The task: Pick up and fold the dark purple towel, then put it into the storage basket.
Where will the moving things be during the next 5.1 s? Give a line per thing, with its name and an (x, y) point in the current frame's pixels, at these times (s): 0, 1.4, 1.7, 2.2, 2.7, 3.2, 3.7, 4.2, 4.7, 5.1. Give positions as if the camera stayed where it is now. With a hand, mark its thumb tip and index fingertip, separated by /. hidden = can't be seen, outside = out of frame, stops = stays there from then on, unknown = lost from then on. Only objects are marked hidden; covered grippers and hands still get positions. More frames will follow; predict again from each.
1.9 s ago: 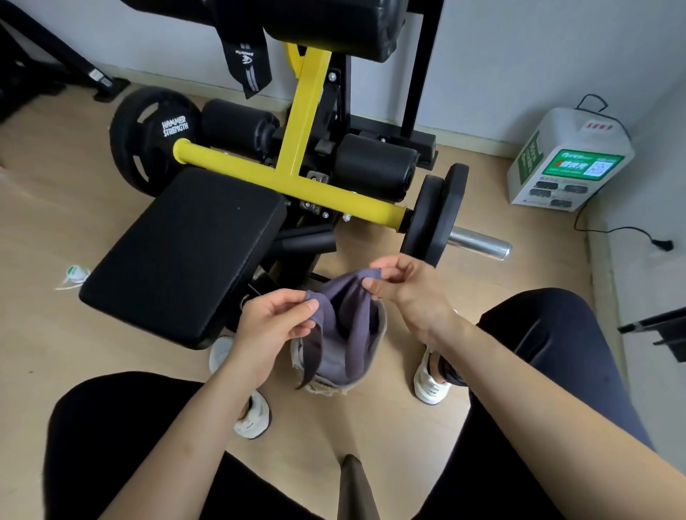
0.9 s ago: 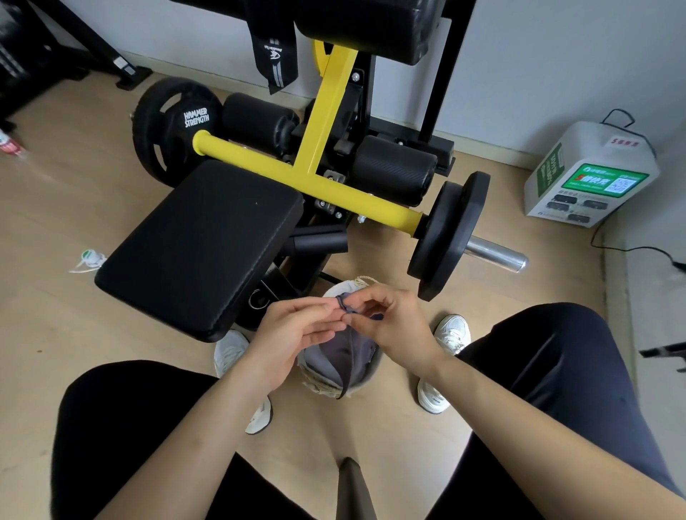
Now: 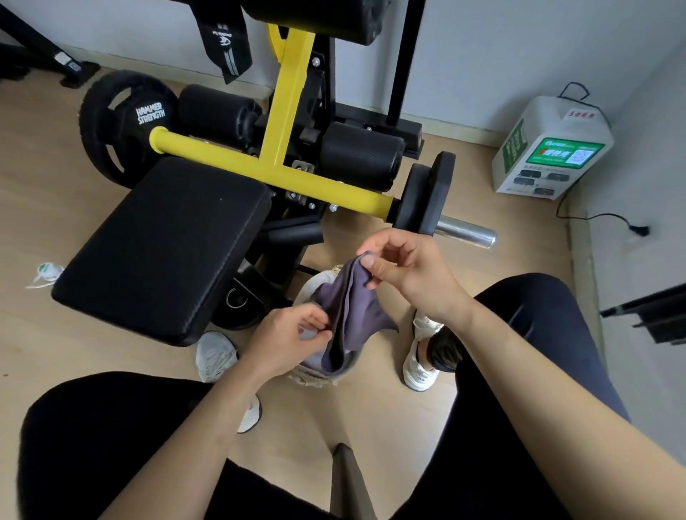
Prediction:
dark purple towel: (352, 311) (333, 273) (316, 281) (320, 281) (323, 296) (327, 295) (328, 318) (341, 309) (318, 307) (316, 309)
left hand: (330, 338)/(328, 328) (247, 276)/(243, 258) (228, 262)/(228, 257) (234, 264)/(236, 258) (248, 265)/(248, 268) (315, 288)/(316, 282) (303, 294)/(315, 283) (298, 319)/(302, 301) (290, 287)/(290, 274) (303, 292)/(310, 278)
right hand: (364, 260)/(361, 257) (416, 232)/(415, 230) (413, 231)/(409, 231) (405, 244)/(404, 247) (389, 245)/(393, 251) (338, 282)/(334, 280) (335, 289)/(337, 284) (354, 285)/(351, 280) (368, 274)/(366, 271) (338, 306)/(330, 279)

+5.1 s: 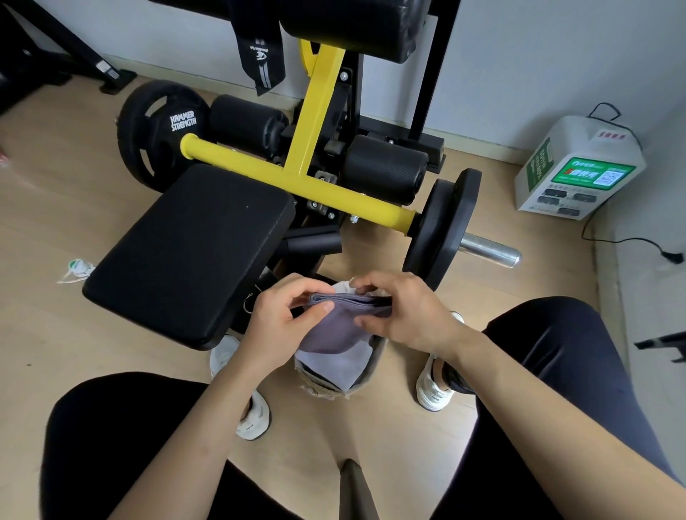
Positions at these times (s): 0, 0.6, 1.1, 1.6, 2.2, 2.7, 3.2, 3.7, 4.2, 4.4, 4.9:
dark purple towel: (338, 322) (337, 349) (375, 311) (387, 295) (357, 295) (345, 320) (351, 316) (354, 314) (338, 331) (338, 331) (349, 321)
left hand: (326, 304)/(334, 291) (318, 297)/(324, 277) (345, 342)/(346, 329) (315, 327)/(319, 321) (303, 289)/(308, 286) (331, 300)/(327, 298) (336, 309)/(351, 299) (332, 324)/(329, 285) (318, 290)/(314, 289) (323, 289)/(317, 289) (341, 312)/(335, 289)
right hand: (360, 320)/(353, 292) (360, 313)/(332, 306) (408, 278)/(385, 259) (473, 252)/(454, 228) (415, 274)/(402, 252) (359, 315)/(343, 292) (347, 308)/(357, 275) (380, 297)/(369, 282) (386, 320)/(342, 305) (382, 322)/(346, 301) (377, 320)/(357, 283)

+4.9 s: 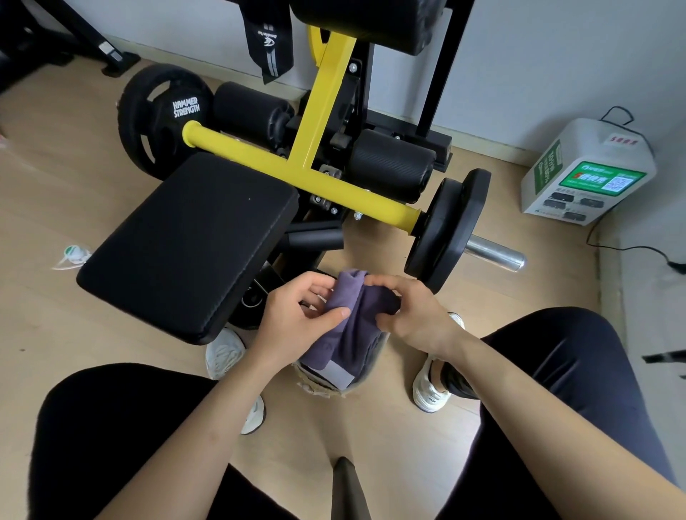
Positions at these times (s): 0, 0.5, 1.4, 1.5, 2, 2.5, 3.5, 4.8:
dark purple towel: (349, 322) (355, 311) (345, 293) (347, 291) (353, 306) stops
left hand: (342, 312)/(337, 288) (335, 303)/(345, 288) (314, 291)/(301, 277) (318, 287)/(310, 277) (332, 304)/(329, 291) (334, 326)/(334, 320) (329, 356)/(335, 331) (340, 345)/(340, 305)
right hand: (379, 322)/(360, 283) (375, 293)/(368, 277) (369, 295)/(381, 264) (371, 299)/(373, 271) (365, 318)/(370, 299) (357, 333)/(350, 317) (347, 346)/(345, 326) (341, 345)/(344, 320)

